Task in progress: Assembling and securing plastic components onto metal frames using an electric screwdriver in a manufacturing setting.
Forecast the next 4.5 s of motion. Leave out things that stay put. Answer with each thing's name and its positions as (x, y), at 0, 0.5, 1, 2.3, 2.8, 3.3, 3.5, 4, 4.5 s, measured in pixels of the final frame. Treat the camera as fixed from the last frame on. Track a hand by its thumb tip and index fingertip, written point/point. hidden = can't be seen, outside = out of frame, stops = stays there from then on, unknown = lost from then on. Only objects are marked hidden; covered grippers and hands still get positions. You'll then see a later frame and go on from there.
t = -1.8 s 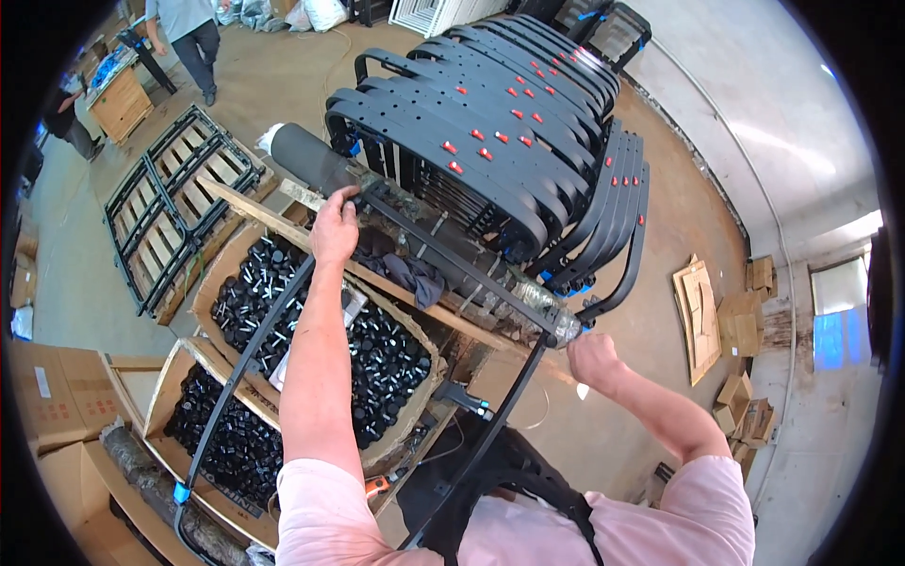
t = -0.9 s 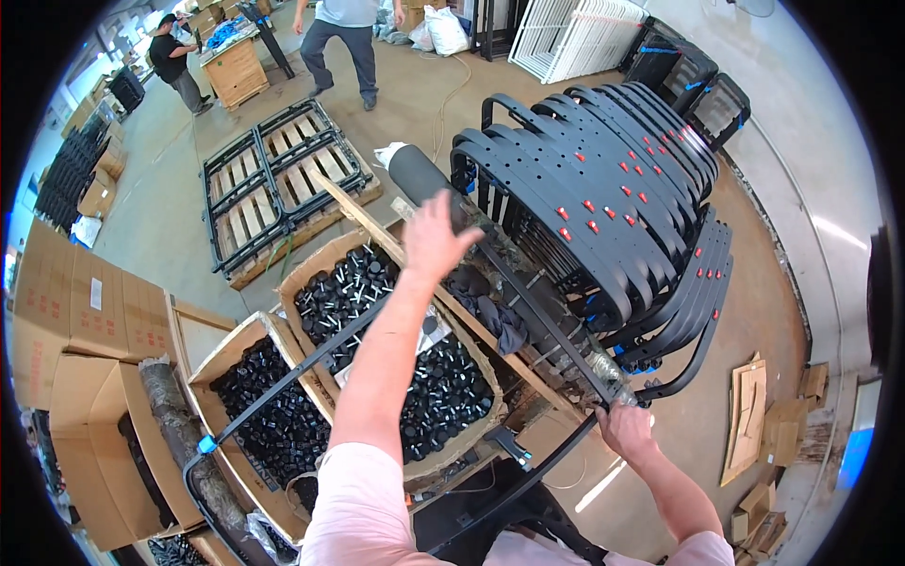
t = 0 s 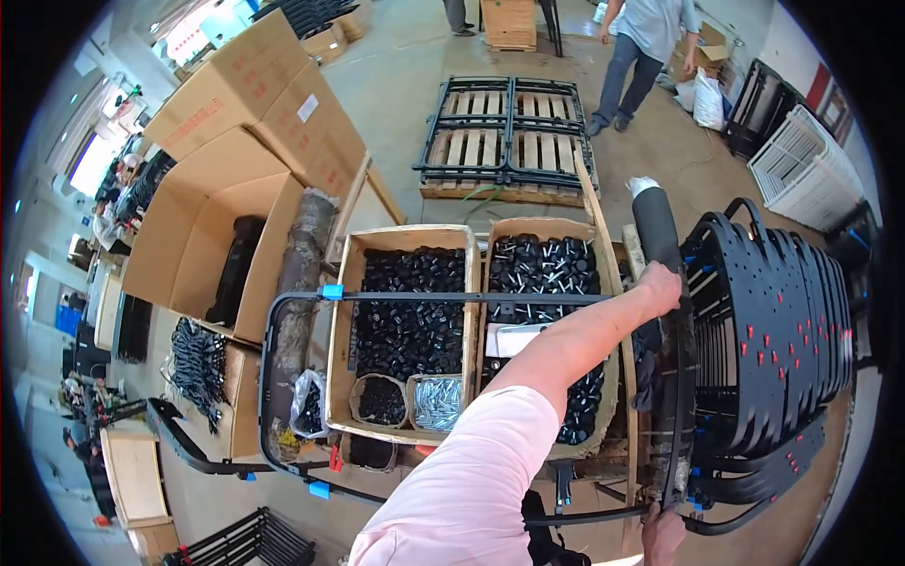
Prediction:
black tubular metal frame with blue clips: (481, 402) (464, 403) (477, 406) (478, 383) stops
black plastic knob with threaded bolt: hidden hidden hidden (529, 456) (489, 454) (467, 282) (476, 276) (470, 276) (482, 275)
black plastic knob with threaded bolt: hidden hidden hidden (553, 458) (571, 469) (554, 494) (550, 493) hidden hidden
left hand: (675, 309)/(668, 294) (540, 251)/(543, 245) (534, 253)/(530, 250) (541, 469)/(547, 446) (495, 455)/(500, 450) (468, 295)/(462, 274) (481, 287)/(477, 268) stops
right hand: (656, 506)/(663, 518) (655, 507)/(663, 521) (648, 503)/(661, 517) (562, 458)/(566, 444) (565, 478)/(568, 463) (542, 500)/(549, 483) (535, 496)/(555, 471) (527, 275)/(559, 219) (521, 428)/(536, 397)

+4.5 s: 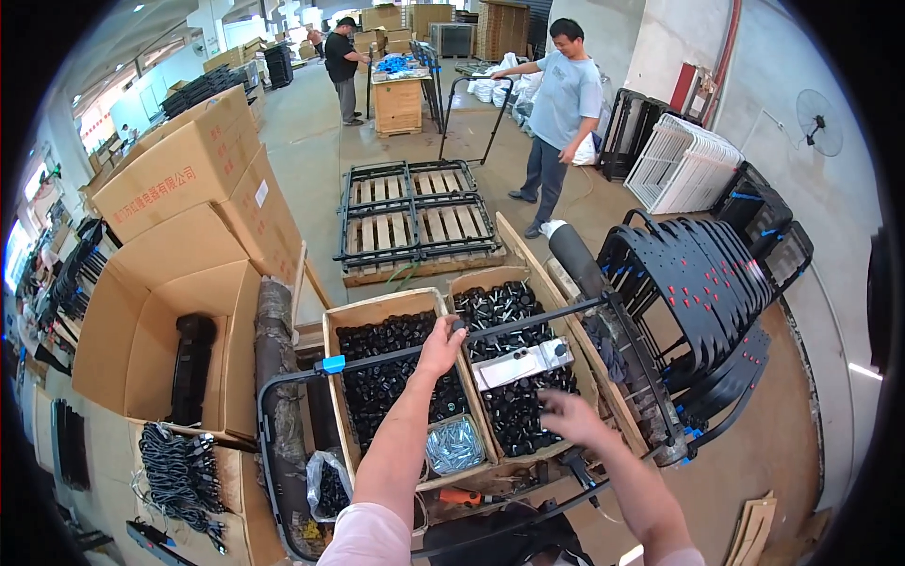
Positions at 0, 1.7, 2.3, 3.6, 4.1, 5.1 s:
black plastic knob with threaded bolt: hidden (579, 493) (574, 494) (601, 489) hidden hidden
left hand: (463, 333)/(458, 320) (461, 324)/(469, 317) (467, 322)/(469, 319) (444, 332)/(449, 320) (459, 325)/(451, 308) (463, 322)/(460, 310)
right hand: (542, 422)/(540, 399) (574, 499)/(575, 486) (569, 502)/(571, 487) (602, 496)/(600, 478) (722, 384)/(742, 361) (697, 394)/(727, 362)

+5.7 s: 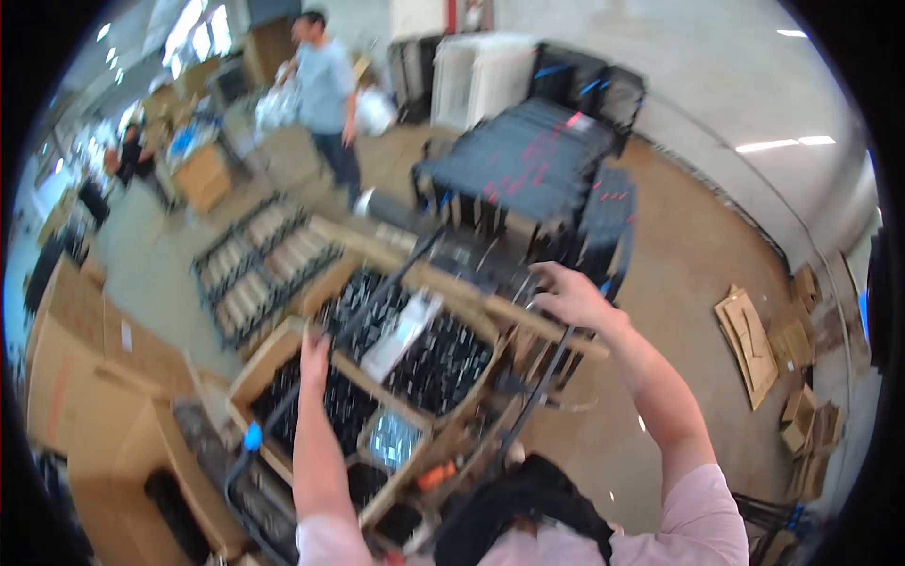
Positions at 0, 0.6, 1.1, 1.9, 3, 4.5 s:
black plastic knob with threaded bolt: (324, 334) (327, 328) (327, 323) (322, 328) (332, 326) (337, 317)
left hand: (319, 338)/(314, 327) (336, 327)/(328, 320) (331, 324)/(328, 319) (327, 332)/(321, 321) (341, 328)/(335, 317) (328, 320)/(327, 308)
right hand: (539, 300)/(534, 270) (518, 459)/(506, 445) (506, 466)/(498, 451) (498, 464)/(517, 446) (525, 466)/(518, 444) (527, 458)/(510, 441)

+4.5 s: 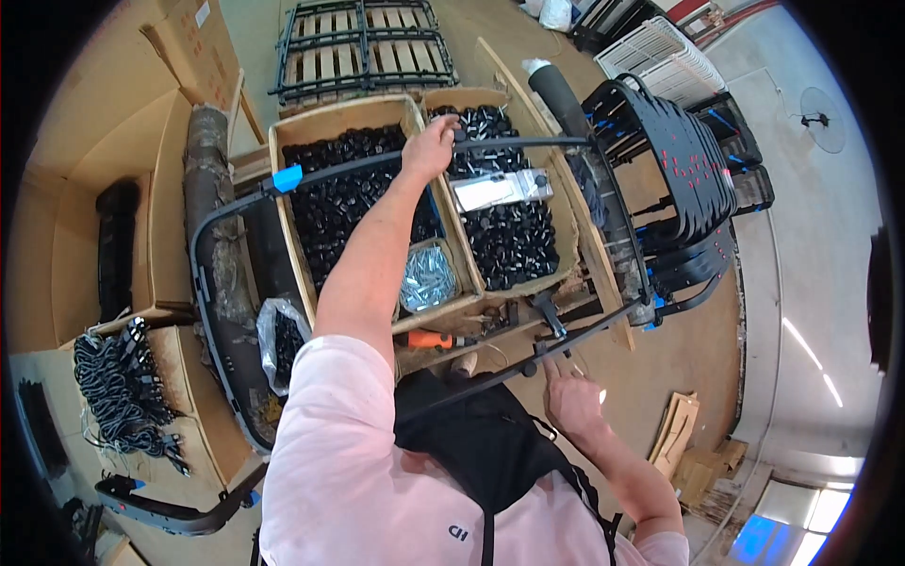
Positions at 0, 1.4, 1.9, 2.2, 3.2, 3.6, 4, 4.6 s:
black tubular metal frame with blue clips: (431, 255) (418, 280) (417, 274) (403, 284) (382, 245) (404, 227) stops
black cable with colored wire ends: hidden hidden hidden hidden hidden (159, 435) (66, 456) (441, 393)
left hand: (449, 130)/(453, 120) (529, 368)/(520, 363) (526, 369)/(518, 362) (523, 364)/(514, 358) (158, 427)/(160, 434) (135, 422)/(136, 426) (62, 451)/(66, 450) (432, 432)/(445, 425)
right hand: (547, 388)/(541, 363) (468, 128)/(469, 129) (468, 127)/(468, 128) (456, 133)/(456, 134) (445, 149)/(447, 126) (485, 239)/(486, 221) (466, 306)/(465, 285) (456, 337)/(408, 325)

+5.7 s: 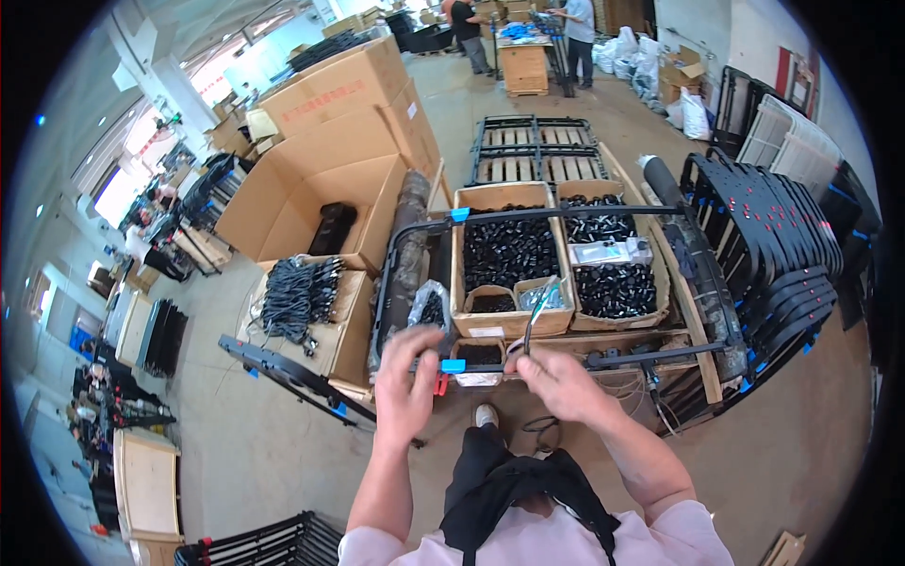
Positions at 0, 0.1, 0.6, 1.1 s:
black cable with colored wire ends: (526, 354) (507, 371) (500, 409) (464, 419)
left hand: (438, 357)/(442, 339) (446, 330)/(451, 311) (479, 354)/(496, 366) (446, 404)/(443, 397)
right hand: (522, 361)/(515, 372) (506, 389)/(499, 393) (499, 432)/(503, 437) (477, 417)/(475, 431)

